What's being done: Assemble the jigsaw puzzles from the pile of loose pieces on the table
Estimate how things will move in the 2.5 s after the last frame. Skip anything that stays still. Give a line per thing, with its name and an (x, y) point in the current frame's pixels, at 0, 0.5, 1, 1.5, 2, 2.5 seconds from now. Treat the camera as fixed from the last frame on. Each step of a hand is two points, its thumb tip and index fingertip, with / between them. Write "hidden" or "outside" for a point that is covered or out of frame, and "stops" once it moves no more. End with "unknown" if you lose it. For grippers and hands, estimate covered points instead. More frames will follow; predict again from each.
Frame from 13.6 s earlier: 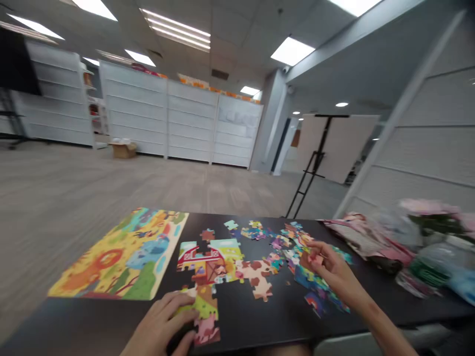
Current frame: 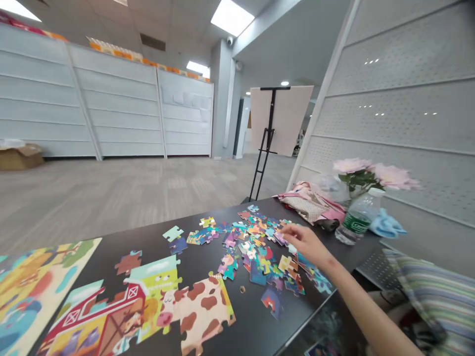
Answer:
cream cow-legs puzzle piece: (286, 264) (289, 268) (263, 284) (212, 340) outside outside
right hand: (281, 233)/(281, 234) (294, 276)/(290, 260) (273, 285)/(264, 271) (228, 344)/(224, 304) outside/(198, 336) outside

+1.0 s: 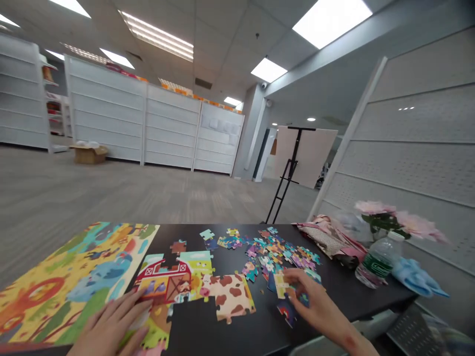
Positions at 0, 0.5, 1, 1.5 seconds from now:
cream cow-legs puzzle piece: (283, 285) (244, 309) (233, 331) (229, 333)
right hand: (290, 290)/(283, 279) (254, 318)/(250, 294) (246, 326)/(232, 309) (240, 352)/(230, 341)

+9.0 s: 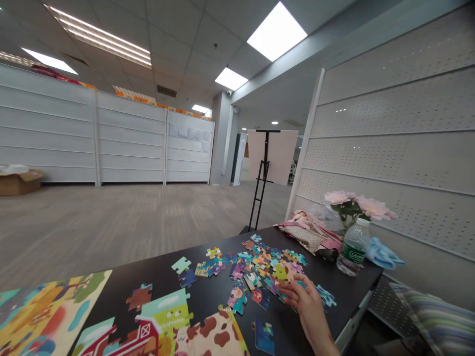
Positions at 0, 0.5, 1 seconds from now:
yellow-green puzzle piece: (281, 272) (281, 275) (274, 280)
right hand: (288, 277)/(293, 277) (289, 278)/(293, 280) (279, 281)/(281, 272)

